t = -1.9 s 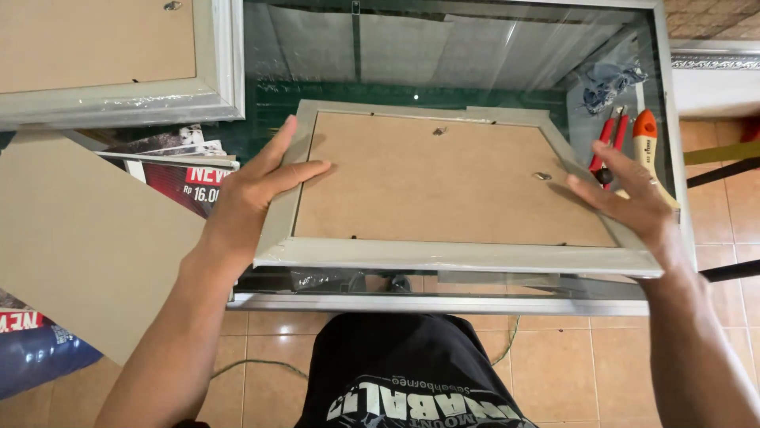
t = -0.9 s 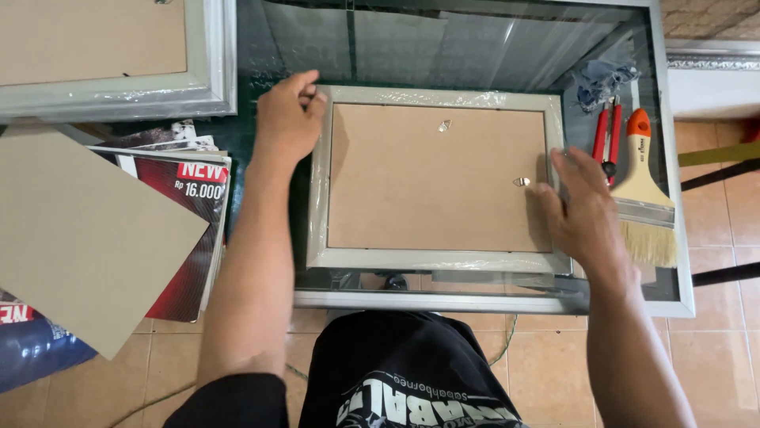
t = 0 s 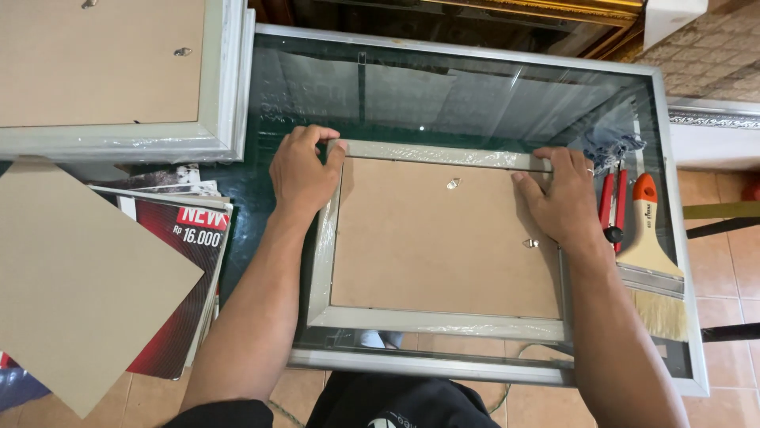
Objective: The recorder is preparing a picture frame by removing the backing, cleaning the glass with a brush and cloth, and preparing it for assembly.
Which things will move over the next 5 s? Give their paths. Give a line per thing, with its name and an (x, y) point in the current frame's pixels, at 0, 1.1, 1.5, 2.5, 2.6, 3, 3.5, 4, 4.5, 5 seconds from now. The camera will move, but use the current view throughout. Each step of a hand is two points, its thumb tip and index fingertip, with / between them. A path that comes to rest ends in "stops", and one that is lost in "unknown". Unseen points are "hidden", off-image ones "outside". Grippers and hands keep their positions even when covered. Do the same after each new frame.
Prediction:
red utility knife: (614, 206) (614, 206) (615, 204) (420, 188) (395, 191) (358, 192) (377, 199) (365, 158) (453, 168) (606, 188)
right hand: (519, 178)/(540, 156) (662, 190)/(660, 190) (603, 206)/(630, 192) (455, 195)/(442, 158) (420, 198)/(408, 169) (389, 196)/(376, 171) (417, 209)/(401, 183) (402, 156)/(384, 146) (501, 163)/(482, 152) (635, 194)/(622, 170)

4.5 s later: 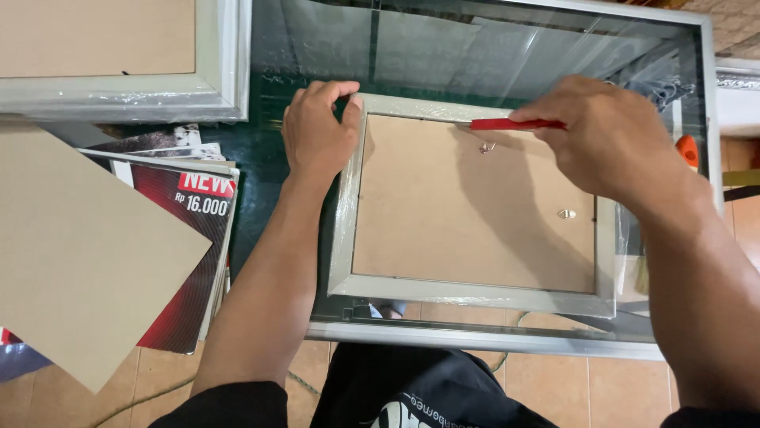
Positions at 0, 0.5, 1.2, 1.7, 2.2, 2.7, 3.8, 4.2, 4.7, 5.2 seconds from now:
red utility knife: (520, 124) (670, 151) (655, 314) (442, 148) (383, 155) (396, 264) (658, 165) (627, 168) stops
left hand: (358, 101)/(356, 89) (358, 101)/(355, 91) (369, 104)/(356, 90) (362, 102)/(351, 91) (360, 101)/(350, 90) (360, 101)/(351, 90) (363, 101)/(353, 91) (371, 116)/(353, 91) (401, 125)/(399, 109) (409, 123)/(389, 122)
right hand: (543, 127)/(523, 114) (682, 163)/(668, 137) (665, 322)/(658, 305) (457, 163)/(447, 131) (409, 162)/(402, 140) (422, 269)/(383, 251) (654, 194)/(648, 168) (634, 197)/(632, 178) (546, 130)/(550, 116) (533, 135)/(537, 128)

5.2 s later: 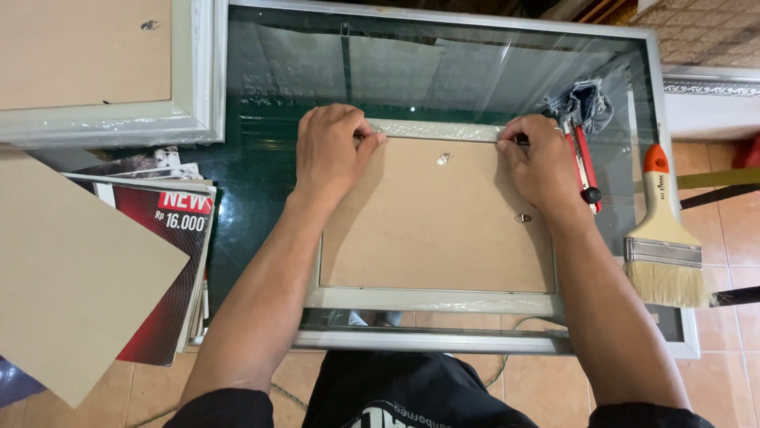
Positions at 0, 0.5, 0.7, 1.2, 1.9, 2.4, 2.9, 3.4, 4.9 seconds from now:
left hand: (384, 138)/(364, 138) (324, 200)/(318, 192) (323, 202)/(314, 194) (345, 258)/(335, 254) (327, 222)/(321, 217) (323, 216)/(316, 211) (381, 141)/(376, 136) (381, 142)/(377, 142) (403, 316)/(398, 290)
right hand: (503, 145)/(506, 139) (541, 210)/(549, 203) (541, 215)/(547, 204) (520, 271)/(527, 259) (534, 226)/(544, 221) (538, 212)/(551, 208) (504, 152)/(506, 142) (502, 152)/(502, 148) (472, 290)/(490, 286)

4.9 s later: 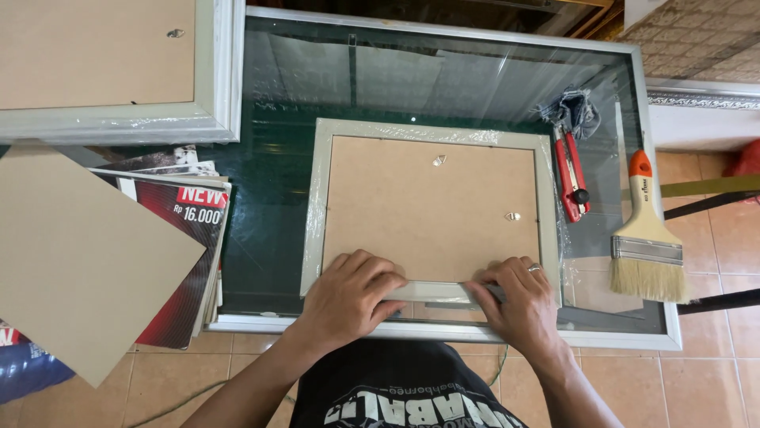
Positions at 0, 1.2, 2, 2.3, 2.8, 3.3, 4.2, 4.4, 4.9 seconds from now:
brown backing board: (432, 209) (432, 209) (432, 209) (432, 209) (428, 215) (429, 221) (443, 225) (448, 222) (454, 60)
left hand: (403, 309)/(399, 284) (365, 251)/(352, 239) (329, 197)/(323, 190) (333, 197)/(325, 194) (333, 199)/(326, 196) (333, 199)/(325, 193) (334, 196)/(325, 189) (340, 200)/(328, 196) (335, 80)/(312, 73)
right hand: (470, 286)/(487, 282) (513, 259)/(519, 244) (534, 209)/(535, 200) (510, 218)/(522, 213) (516, 222)/(525, 220) (531, 214)/(543, 204) (518, 220)/(538, 184) (525, 229)/(556, 200) (537, 88)/(588, 48)

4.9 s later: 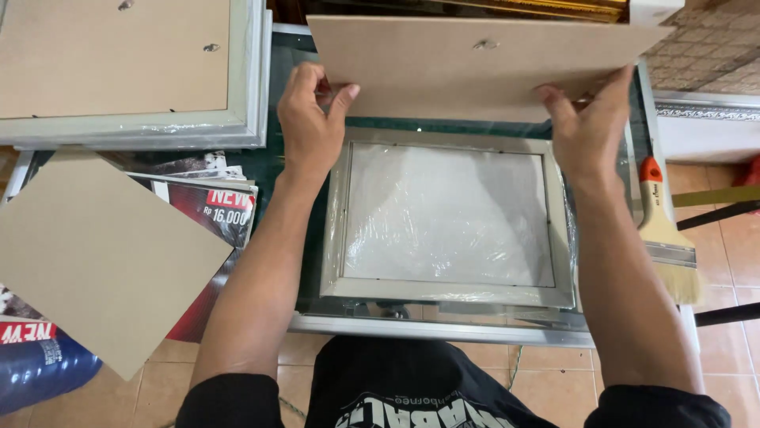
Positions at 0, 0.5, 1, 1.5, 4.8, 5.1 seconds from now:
brown backing board: (473, 69) (445, 65) (440, 85) (445, 78) stops
printed paper insert: (448, 214) (448, 214) (448, 214) (448, 214) (558, 383) (507, 390)
left hand: (356, 88)/(333, 82) (363, 111)/(341, 81) (363, 112)/(347, 90) (381, 241)/(353, 222) (380, 135)/(349, 108) (378, 132)/(361, 123)
right hand: (549, 96)/(598, 58) (501, 118)/(527, 96) (506, 122)/(525, 106) (501, 246)/(527, 226) (604, 406)/(605, 396) (555, 420)/(552, 411)

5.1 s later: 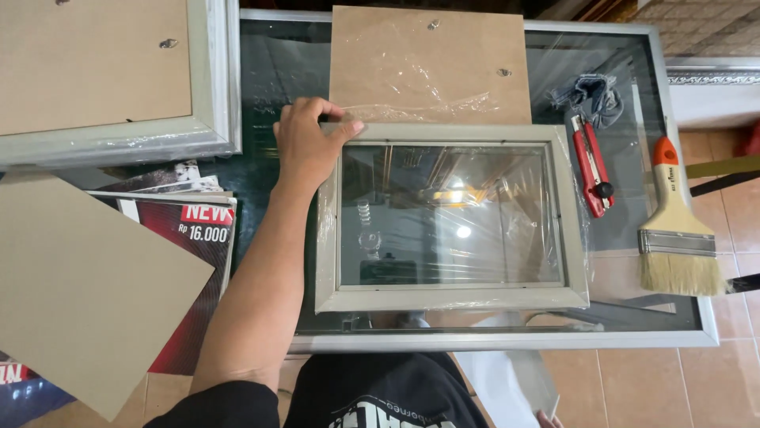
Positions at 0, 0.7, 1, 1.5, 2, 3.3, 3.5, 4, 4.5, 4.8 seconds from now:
paintbrush with orange-tipped handle: (674, 220) (674, 220) (674, 220) (674, 220) (680, 213) (443, 151) (421, 150) (510, 191) (440, 238) (418, 222)
left hand: (359, 128)/(340, 118) (344, 108)/(329, 111) (335, 104)/(323, 113) (346, 122)/(335, 111) (353, 121)/(324, 116) (347, 117)/(340, 111) (346, 112)/(334, 108) (346, 113)/(332, 111) (347, 115)/(338, 112) (367, 131)/(340, 117)
right hand: (552, 406)/(550, 398) (501, 321)/(502, 316) (546, 348)/(555, 342) (683, 259)/(731, 239) (631, 235)/(713, 213) (400, 214)/(423, 127) (397, 204)/(409, 131) (470, 194)/(466, 168) (425, 287)/(400, 263) (427, 230)/(406, 201)

